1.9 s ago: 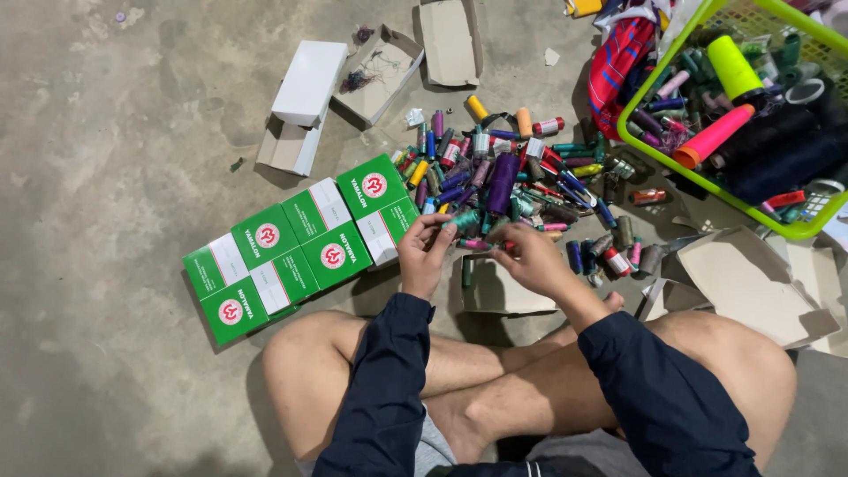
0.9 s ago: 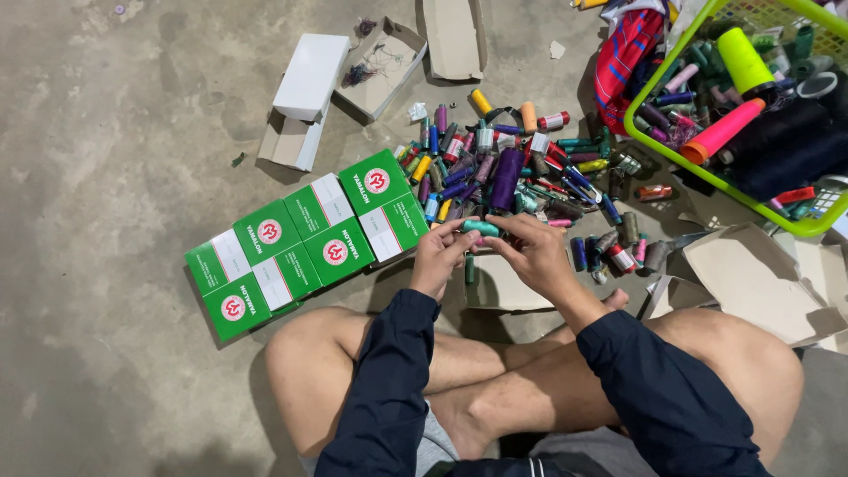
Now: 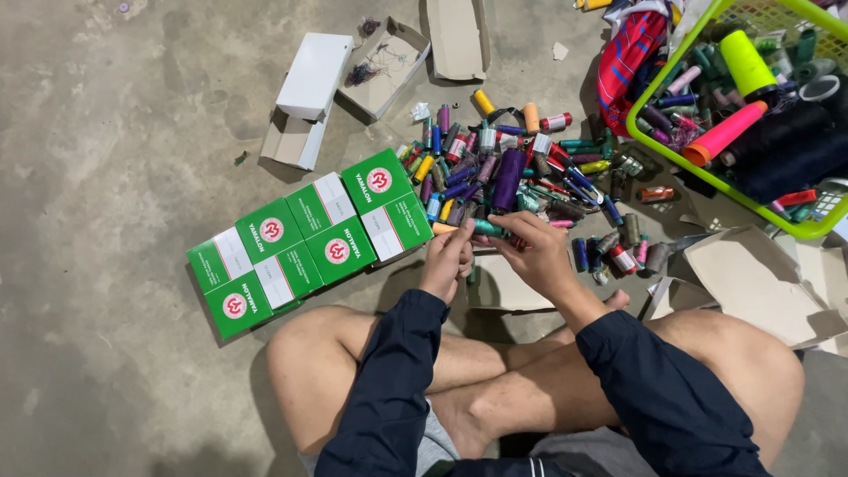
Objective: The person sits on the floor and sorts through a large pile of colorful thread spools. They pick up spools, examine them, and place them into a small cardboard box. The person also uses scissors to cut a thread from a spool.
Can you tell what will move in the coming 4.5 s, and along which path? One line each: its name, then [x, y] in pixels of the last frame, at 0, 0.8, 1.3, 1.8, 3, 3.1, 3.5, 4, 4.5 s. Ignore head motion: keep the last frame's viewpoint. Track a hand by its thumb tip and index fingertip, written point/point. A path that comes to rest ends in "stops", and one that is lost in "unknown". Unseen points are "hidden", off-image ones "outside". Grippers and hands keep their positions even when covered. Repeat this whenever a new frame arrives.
teal thread spool: [488, 228] [497, 234] [487, 218] [522, 192] [512, 195] [527, 188] [503, 207] [472, 213] [482, 220]
left hand: [471, 221]/[465, 248] [470, 236]/[481, 232] [466, 228]/[478, 228] [471, 237]/[455, 197] [423, 212]/[421, 205] [419, 217]/[418, 203] [496, 236]/[471, 191] [460, 216]/[466, 202] [474, 227]/[479, 204]
right hand: [489, 235]/[487, 218] [499, 239]/[497, 224] [494, 233]/[497, 223] [519, 201]/[535, 187] [516, 207]/[519, 187] [528, 200]/[533, 182] [503, 218]/[512, 196] [504, 230]/[508, 192] [493, 233]/[491, 207]

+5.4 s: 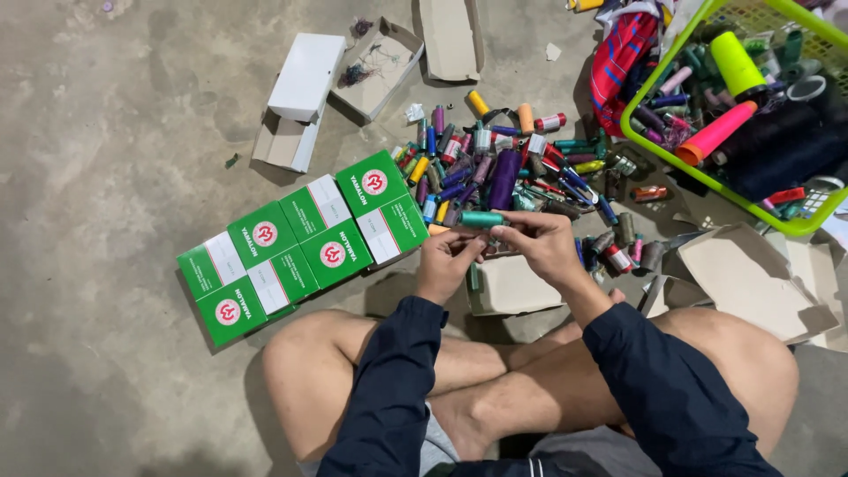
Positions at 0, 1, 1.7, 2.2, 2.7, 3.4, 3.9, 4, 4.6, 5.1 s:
teal thread spool: [481, 219] [479, 218] [446, 211] [457, 210] [469, 213] [469, 215] [477, 217] [477, 217] [476, 217] [461, 207]
small black thread scissors: hidden hidden hidden hidden hidden hidden [552, 176] [552, 175] [556, 199] [534, 207]
left hand: [485, 241]/[484, 233] [477, 230]/[468, 200] [445, 219]/[442, 205] [453, 221]/[449, 205] [465, 223]/[461, 208] [466, 224]/[462, 211] [475, 225]/[472, 209] [477, 225]/[473, 209] [476, 224]/[471, 208] [460, 221]/[454, 203]
right hand: [495, 231]/[499, 211] [493, 227]/[493, 215] [575, 197]/[585, 181] [612, 224]/[608, 223] [646, 246]/[636, 241] [576, 192]/[572, 189] [542, 204]/[543, 190] [542, 206]/[546, 194] [565, 183]/[555, 200] [539, 231]/[526, 217]

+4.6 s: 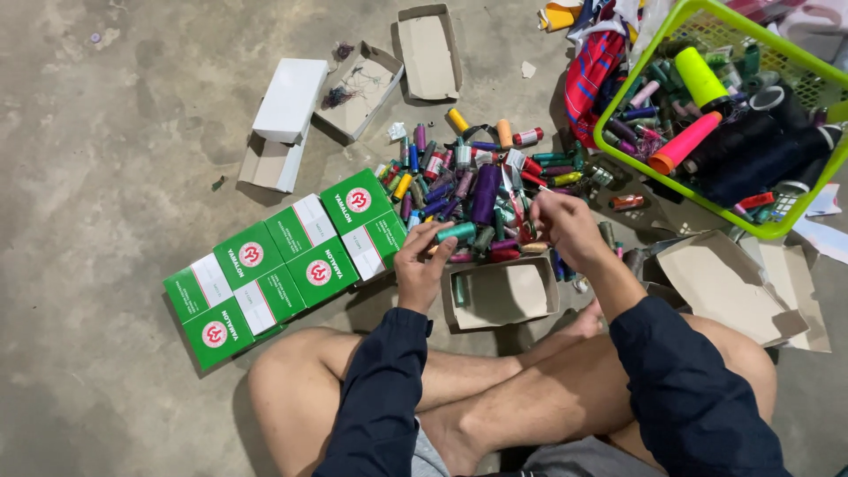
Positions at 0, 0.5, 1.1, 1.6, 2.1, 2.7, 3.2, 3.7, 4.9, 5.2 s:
teal thread spool: [456, 232] [441, 223] [441, 224] [451, 227] [455, 229] [457, 232] [459, 233] [460, 235] [462, 237] [454, 229]
small black thread scissors: [534, 212] [512, 220] [485, 240] [483, 243] [482, 245] [483, 247] [484, 247] [485, 247] [490, 241] [501, 234]
left hand: [456, 239]/[450, 224] [441, 236]/[434, 219] [433, 229]/[437, 215] [441, 232]/[446, 216] [447, 233]/[451, 218] [450, 235]/[455, 220] [455, 238]/[459, 222] [456, 235]/[464, 221] [454, 235]/[465, 225] [437, 228]/[453, 221]
right hand: [541, 196]/[533, 213] [517, 244]/[505, 231] [496, 239]/[485, 231] [483, 249]/[485, 238] [482, 249]/[485, 247] [478, 249]/[485, 247] [481, 248]/[482, 252] [479, 249]/[486, 255] [481, 247]/[490, 237] [488, 241]/[503, 233]

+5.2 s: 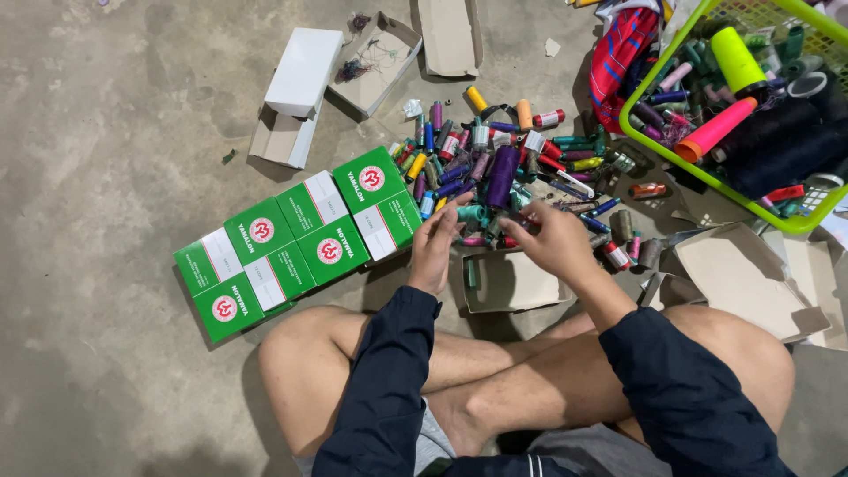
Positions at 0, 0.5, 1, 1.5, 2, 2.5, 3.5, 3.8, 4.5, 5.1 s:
teal thread spool: [470, 212] [495, 232] [469, 211] [453, 201] [475, 213] [472, 212] [488, 214] [487, 213] [483, 218] [482, 222]
small black thread scissors: [518, 219] [523, 213] [533, 210] [512, 235] [527, 210] [542, 196] [523, 211] [522, 217] [515, 224] [509, 230]
left hand: [453, 210]/[470, 204] [486, 229]/[495, 220] [465, 216]/[465, 202] [439, 205]/[443, 191] [466, 220]/[470, 204] [464, 217]/[468, 202] [486, 232]/[487, 226] [480, 230]/[483, 228] [466, 228]/[470, 240] [461, 214]/[467, 244]
right hand: [504, 225]/[519, 217] [494, 233]/[491, 216] [503, 220]/[505, 214] [492, 246]/[491, 241] [497, 224]/[493, 214] [516, 211]/[525, 207] [494, 224]/[492, 212] [497, 225]/[496, 210] [490, 227]/[488, 214] [488, 234]/[487, 215]

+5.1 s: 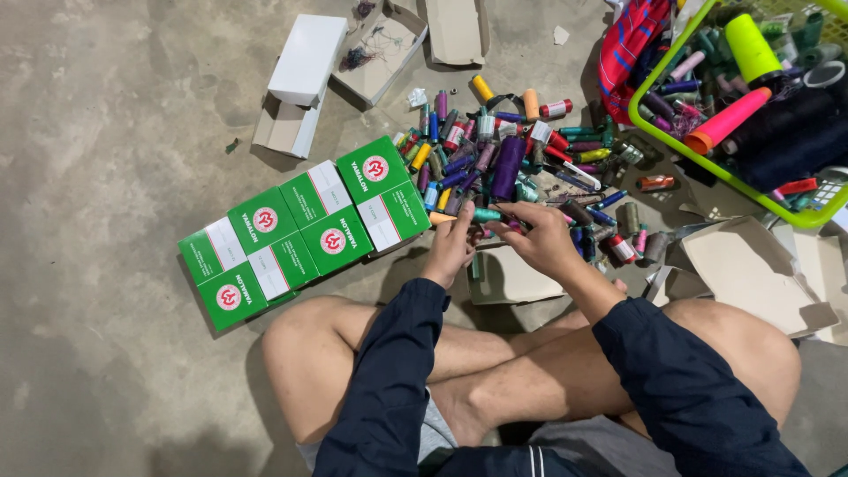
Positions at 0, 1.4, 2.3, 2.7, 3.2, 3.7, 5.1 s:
teal thread spool: [486, 215] [477, 214] [479, 214] [481, 216] [482, 216] [486, 209] [481, 264]
small black thread scissors: [513, 223] [502, 227] [499, 229] [500, 229] [502, 229] [502, 225] [499, 259]
left hand: [464, 206]/[471, 237] [460, 201]/[477, 236] [464, 202]/[479, 237] [466, 204]/[482, 237] [469, 204]/[485, 237] [469, 206]/[489, 236] [449, 206]/[462, 208]
right hand: [492, 226]/[491, 207] [494, 229]/[497, 231] [492, 228]/[497, 232] [492, 229]/[503, 243] [494, 227]/[505, 243] [496, 227]/[504, 228] [508, 273]/[510, 270]

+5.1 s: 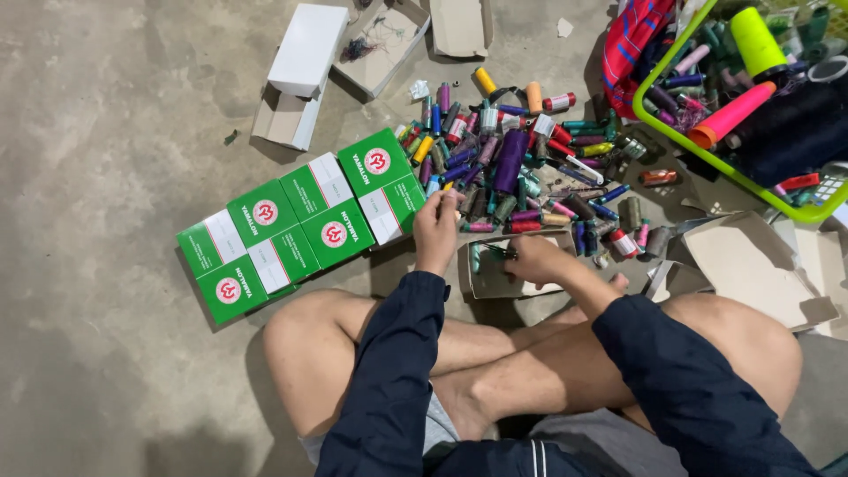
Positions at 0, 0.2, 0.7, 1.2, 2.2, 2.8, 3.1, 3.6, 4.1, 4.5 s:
small black thread scissors: [500, 252] [493, 254] [551, 186] [542, 187] [533, 192] [552, 207] [549, 220] [540, 214] [541, 216] [581, 169]
left hand: [451, 198]/[463, 200] [443, 196]/[453, 187] [458, 215]/[478, 192] [487, 232]/[495, 216] [470, 212]/[473, 197] [459, 207]/[441, 183] [459, 206]/[441, 181] [449, 204]/[407, 181] [474, 210]/[462, 187] [495, 181]/[491, 172]
right hand: [509, 266]/[511, 263] [500, 266]/[501, 262] [540, 192]/[536, 184] [537, 206]/[537, 203] [526, 198]/[531, 199] [548, 226]/[568, 225] [554, 244]/[571, 229] [551, 235]/[554, 224] [549, 236]/[553, 229] [578, 175]/[585, 170]

